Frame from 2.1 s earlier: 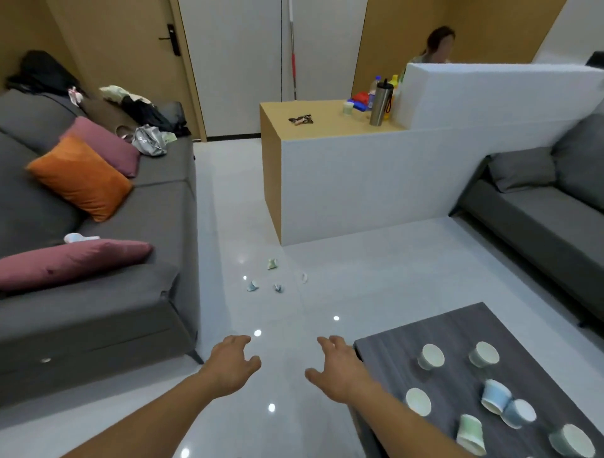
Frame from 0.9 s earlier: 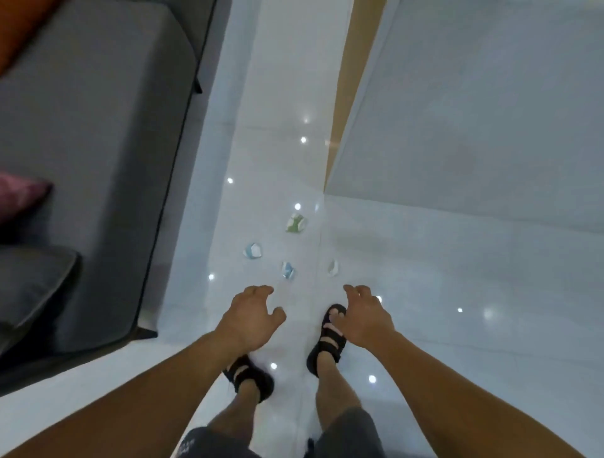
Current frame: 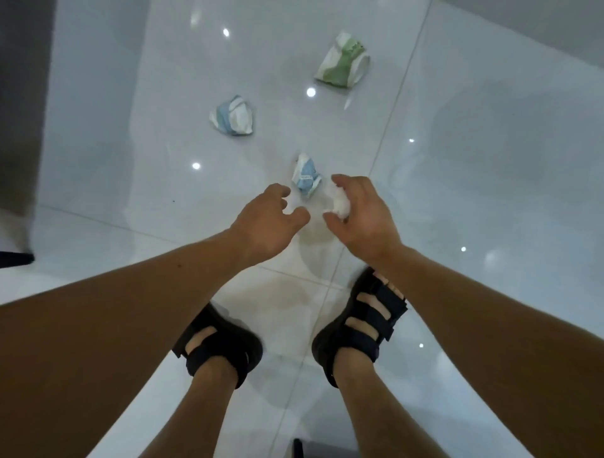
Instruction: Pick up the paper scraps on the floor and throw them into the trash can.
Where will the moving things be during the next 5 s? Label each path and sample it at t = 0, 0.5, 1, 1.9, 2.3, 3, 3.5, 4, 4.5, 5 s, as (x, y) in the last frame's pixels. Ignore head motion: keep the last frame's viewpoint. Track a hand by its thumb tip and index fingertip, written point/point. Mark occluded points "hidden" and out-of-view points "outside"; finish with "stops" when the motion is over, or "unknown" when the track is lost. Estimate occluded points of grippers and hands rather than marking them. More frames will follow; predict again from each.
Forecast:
crumpled white paper scrap: (339, 201) (233, 193) (141, 189) hidden hidden hidden hidden hidden hidden hidden
small crumpled blue-white paper scrap: (306, 176) (286, 182) (262, 190) hidden hidden hidden hidden hidden hidden hidden
left hand: (307, 206)/(290, 186) (239, 205)/(239, 184) (144, 199)/(145, 175) unknown
right hand: (326, 213)/(334, 177) (264, 218)/(278, 151) (264, 201)/(252, 169) unknown

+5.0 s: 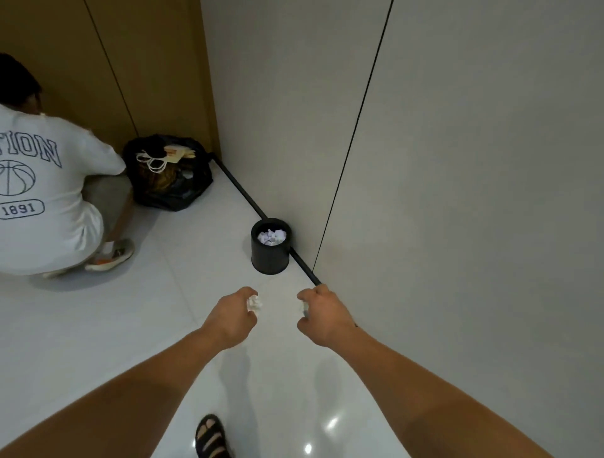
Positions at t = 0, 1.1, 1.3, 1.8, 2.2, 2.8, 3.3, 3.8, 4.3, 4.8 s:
crumpled white paper scrap: (254, 303) (252, 179) (254, 185) (267, 222) hidden hidden hidden hidden hidden hidden
small crumpled blue-white paper scrap: (306, 308) (271, 188) (266, 197) (274, 228) hidden hidden hidden hidden hidden hidden
left hand: (254, 310)/(256, 299) (250, 179)/(253, 179) (252, 185)/(256, 185) (265, 223)/(270, 219) (264, 215)/(272, 209) (280, 192)/(294, 187) (278, 221)/(304, 224) (243, 409)/(290, 426) outside unknown
right hand: (304, 319)/(300, 292) (268, 189)/(273, 185) (262, 198)/(267, 196) (269, 227)/(280, 226) (267, 225)/(280, 224) (286, 198)/(309, 202) (264, 237)/(286, 260) (193, 450)/outside outside unknown

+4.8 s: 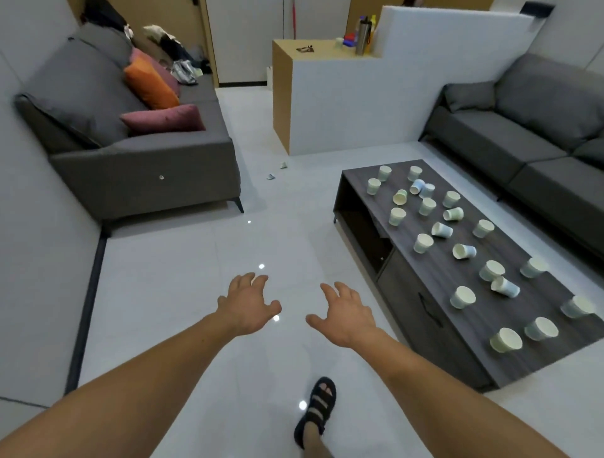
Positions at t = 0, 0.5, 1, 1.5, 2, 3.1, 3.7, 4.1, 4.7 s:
crumpled green-white paper scrap: (284, 165) (284, 165) (284, 165) (284, 165) (284, 165) (284, 165) (284, 165) (270, 163) (260, 180)
left hand: (277, 300)/(263, 272) (291, 200)/(280, 187) (284, 131)/(277, 123) (289, 103)/(283, 96) (287, 88)/(280, 84) (271, 112)/(264, 114) (274, 162)/(268, 164) (272, 156)/(270, 158) (261, 176)/(259, 176)
right hand: (307, 313)/(324, 280) (313, 207)/(325, 191) (297, 143)/(309, 134) (301, 111)/(308, 105) (297, 94)/(303, 88) (282, 119)/(280, 118) (284, 169)/(281, 164) (271, 161)/(267, 156) (272, 179)/(268, 179)

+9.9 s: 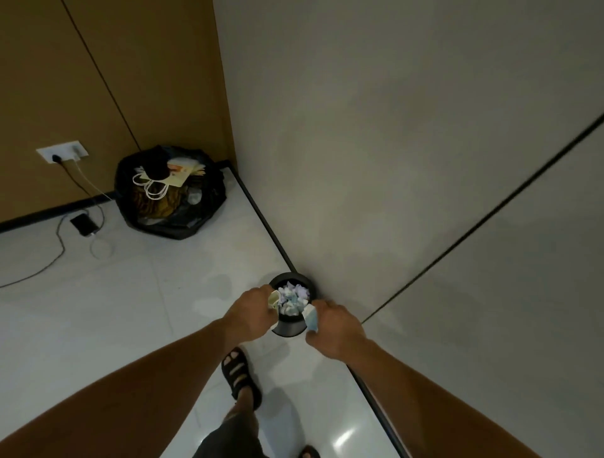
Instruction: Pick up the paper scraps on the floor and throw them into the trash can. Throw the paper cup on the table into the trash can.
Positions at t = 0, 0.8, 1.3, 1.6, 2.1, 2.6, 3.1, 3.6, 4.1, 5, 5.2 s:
crumpled green-white paper scrap: (274, 302) (287, 289) (281, 303) (281, 303) hidden hidden hidden hidden hidden hidden hidden
crumpled blue-white paper scrap: (311, 317) (301, 295) (295, 300) (295, 300) hidden hidden hidden hidden hidden hidden hidden
left hand: (275, 309)/(273, 296) (288, 283)/(283, 277) (272, 264)/(264, 254) (239, 235)/(228, 221) (170, 295)/(137, 286) outside unknown
right hand: (305, 331)/(313, 300) (293, 291)/(303, 279) (279, 275)/(287, 258) (254, 237)/(263, 217) (201, 274)/(193, 243) outside unknown

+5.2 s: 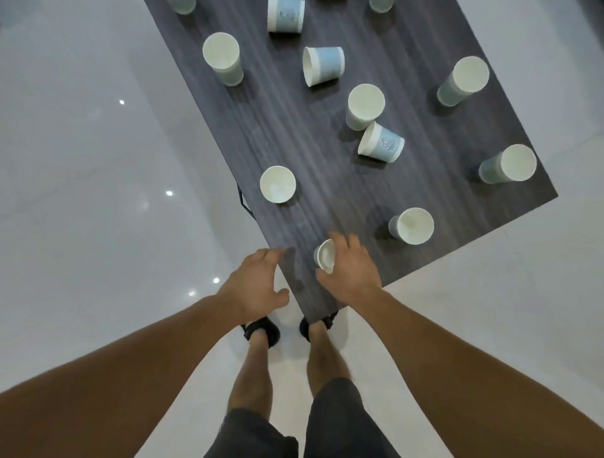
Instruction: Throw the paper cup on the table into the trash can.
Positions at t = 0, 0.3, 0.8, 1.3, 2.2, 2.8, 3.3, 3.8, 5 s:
green-white paper cup: (326, 256) (320, 251) (317, 247) (236, 232) outside outside outside outside outside
blue-white paper cup: (412, 226) (412, 226) (399, 226) (300, 234) outside outside outside outside outside
left hand: (289, 289)/(286, 245) (319, 280)/(321, 236) (325, 269)/(317, 234) (249, 261)/(226, 211) outside outside outside outside outside
right hand: (317, 270)/(331, 234) (306, 262)/(324, 221) (387, 242)/(405, 203) (295, 257)/(300, 196) outside outside outside outside outside

